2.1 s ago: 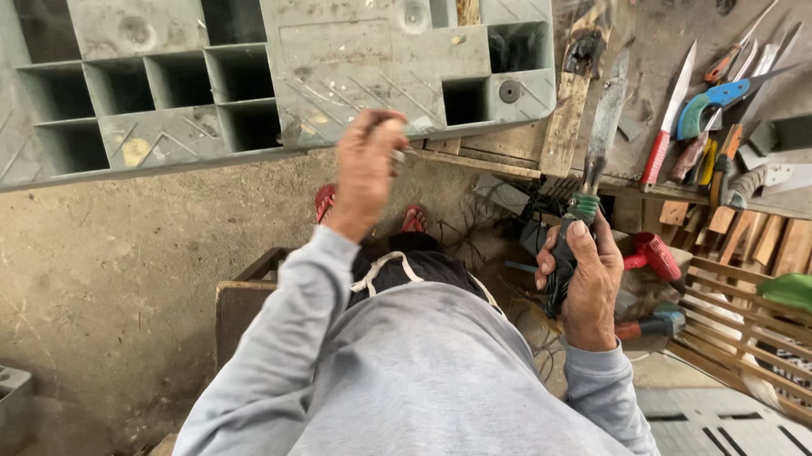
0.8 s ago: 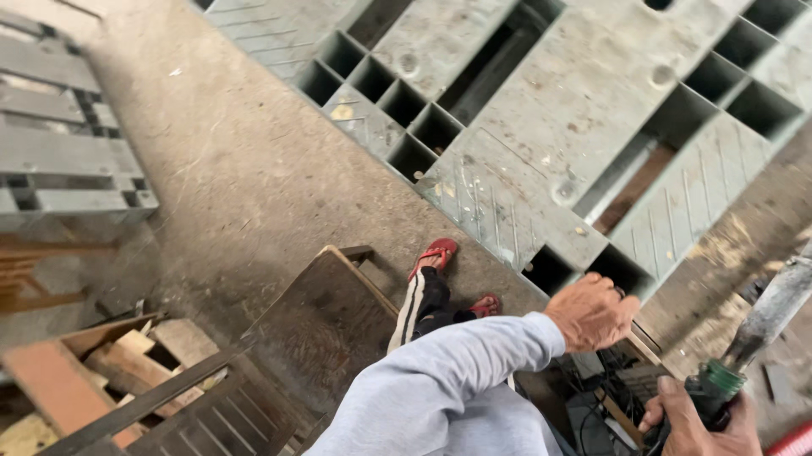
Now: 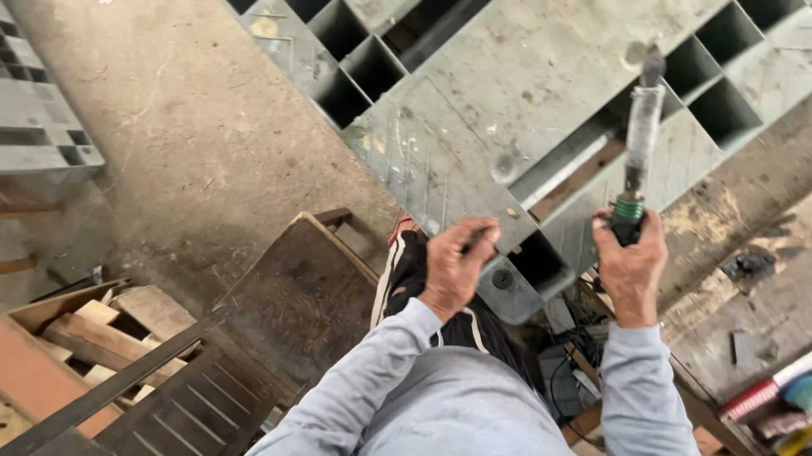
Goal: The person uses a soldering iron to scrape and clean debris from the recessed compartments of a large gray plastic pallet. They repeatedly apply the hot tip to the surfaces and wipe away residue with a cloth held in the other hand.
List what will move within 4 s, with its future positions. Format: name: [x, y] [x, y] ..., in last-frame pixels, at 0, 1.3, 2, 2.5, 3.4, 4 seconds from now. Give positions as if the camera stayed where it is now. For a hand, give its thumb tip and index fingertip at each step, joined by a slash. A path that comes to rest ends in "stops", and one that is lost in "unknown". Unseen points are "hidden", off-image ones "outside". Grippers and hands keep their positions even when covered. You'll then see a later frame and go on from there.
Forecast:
soldering iron with green and black handle: [632, 193] [509, 187] [567, 154] [538, 153] [521, 168] [517, 149]
small thin gray scraper tool: [475, 238] hidden hidden [402, 57] hidden hidden
left hand: [495, 234]/[495, 227] [407, 61]/[395, 42] [417, 66]/[418, 88] [420, 60]/[406, 48] [409, 77]/[421, 50] [410, 76]/[407, 63]
right hand: [601, 224]/[618, 210] [499, 215]/[518, 207] [576, 186]/[570, 153] [572, 165]/[554, 141] [553, 176]/[538, 162] [543, 162]/[528, 148]

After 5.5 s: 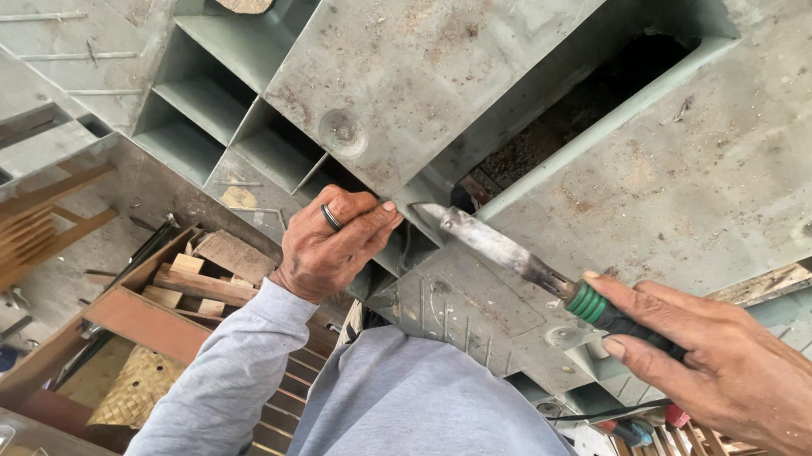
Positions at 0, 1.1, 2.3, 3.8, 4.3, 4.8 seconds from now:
left hand: [397, 219]/[393, 201] [394, 228]/[385, 218] [394, 228]/[392, 221] [386, 236]/[380, 226] stops
right hand: [606, 346]/[589, 282] [601, 362]/[580, 275] [602, 345]/[586, 269] [592, 335]/[587, 271] [582, 341]/[574, 273] [578, 339]/[569, 264]

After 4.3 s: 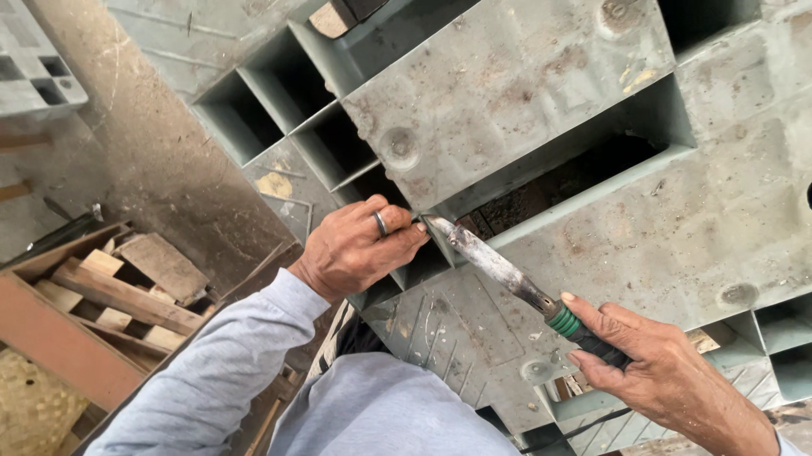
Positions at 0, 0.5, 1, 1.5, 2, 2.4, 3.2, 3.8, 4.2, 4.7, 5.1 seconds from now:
soldering iron with green and black handle: [553, 310] [555, 308] [553, 307] [557, 311] [552, 307] [541, 300] [541, 304] [505, 263] [475, 311] [432, 342] [429, 376]
small thin gray scraper tool: [416, 220] [419, 215] [421, 214] [420, 212] [422, 208] [413, 209] [421, 208] hidden hidden hidden [319, 184]
left hand: [422, 240]/[423, 228] [423, 240]/[423, 227] [425, 236]/[426, 224] [427, 230]/[426, 220] [425, 227]/[430, 209] [417, 236]/[420, 222] [421, 234]/[423, 222] [368, 244]/[367, 232] [350, 241]/[359, 230] [351, 232]/[351, 225] [353, 201]/[359, 192]
right hand: [574, 362]/[567, 301] [570, 360]/[565, 291] [571, 361]/[561, 291] [579, 364]/[570, 301] [573, 344]/[561, 280] [563, 343]/[552, 283] [556, 355]/[555, 288] [538, 291]/[524, 253] [490, 362]/[493, 300] [430, 395]/[455, 339] [397, 419]/[439, 385]

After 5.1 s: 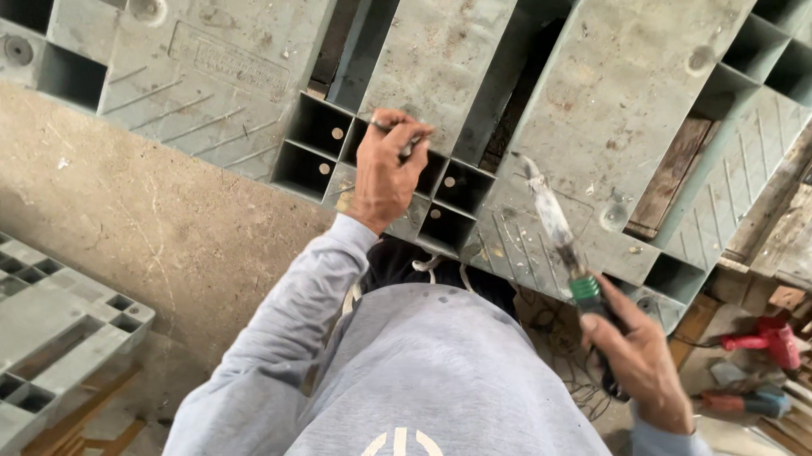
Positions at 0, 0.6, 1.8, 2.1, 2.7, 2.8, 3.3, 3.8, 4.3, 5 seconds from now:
soldering iron with green and black handle: [579, 274] [483, 280] [422, 266] [440, 254] [454, 254] [449, 253] [449, 252] [447, 254] [446, 261] [453, 261]
small thin gray scraper tool: [406, 148] [428, 131] [445, 142] [450, 145] [451, 144] [452, 143] [456, 142] [461, 144] [454, 145] [455, 149]
left hand: [430, 144]/[430, 134] [446, 150]/[435, 140] [466, 146]/[468, 142] [470, 142]/[471, 136] [470, 140]/[471, 133] [470, 142]/[472, 135] [472, 147]/[470, 141] [476, 148]/[474, 143] [470, 148]/[464, 138] [472, 153]/[466, 143]
right hand: [585, 321]/[594, 280] [486, 327]/[492, 285] [401, 309]/[423, 282] [427, 299]/[440, 266] [454, 295]/[448, 259] [452, 295]/[442, 260] [447, 291]/[439, 255] [442, 294]/[438, 259] [446, 303]/[437, 267] [449, 301]/[441, 266]

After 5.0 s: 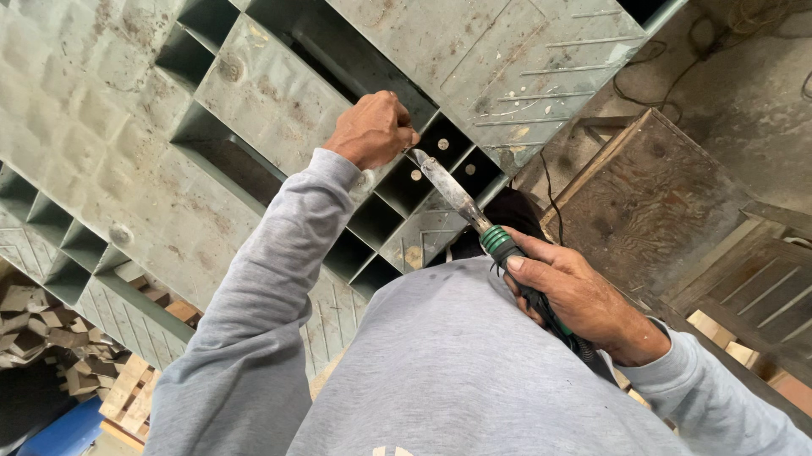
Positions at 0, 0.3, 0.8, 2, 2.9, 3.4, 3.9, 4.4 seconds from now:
soldering iron with green and black handle: [487, 228] [485, 230] [486, 232] [493, 238] [489, 235] [491, 218] [485, 203] [492, 192]
small thin gray scraper tool: [407, 153] [406, 155] [407, 155] [402, 153] [399, 155] [375, 140] hidden hidden
left hand: [416, 138]/[407, 139] [414, 140]/[404, 140] [413, 139]/[402, 142] [406, 143]/[401, 143] [398, 144]/[396, 142] [400, 114]/[392, 114] [401, 117]/[377, 135] [388, 125]/[396, 116]
right hand: [513, 262]/[494, 232] [512, 263]/[489, 232] [510, 263]/[489, 233] [525, 267]/[502, 238] [519, 266]/[495, 238] [516, 253]/[504, 220] [511, 240]/[495, 205] [522, 229]/[511, 194]

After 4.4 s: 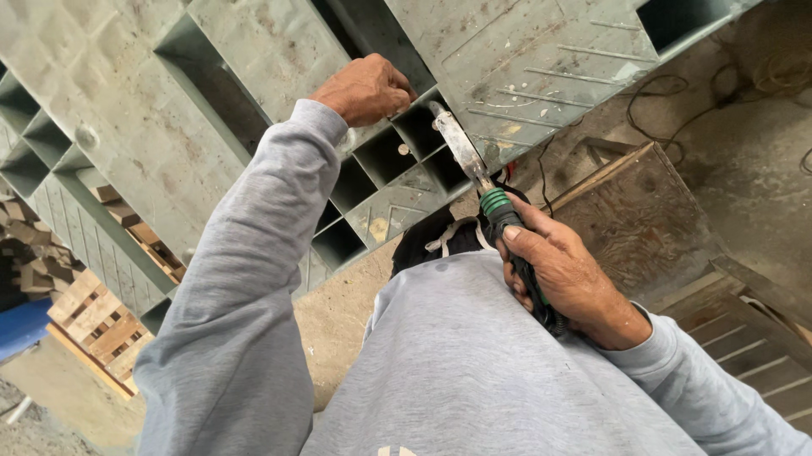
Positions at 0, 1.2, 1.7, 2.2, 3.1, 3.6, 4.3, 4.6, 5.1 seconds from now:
soldering iron with green and black handle: [488, 190] [497, 214] [481, 199] [477, 199] [474, 203] [478, 207] [471, 200] [470, 203] [463, 198]
small thin gray scraper tool: hidden [398, 106] [396, 108] [397, 113] [405, 112] [388, 101] [348, 35] stops
left hand: [397, 103]/[408, 97] [434, 90]/[415, 97] [418, 94]/[408, 98] [418, 98]/[409, 99] [423, 98]/[412, 99] [412, 72]/[405, 76] [359, 44]/outside [356, 37]/outside [355, 46]/outside
right hand: [510, 231]/[507, 196] [511, 263]/[507, 219] [491, 241]/[491, 198] [487, 241]/[489, 201] [485, 243]/[484, 202] [497, 249]/[490, 213] [496, 231]/[481, 215] [494, 231]/[478, 213] [488, 225]/[474, 211]

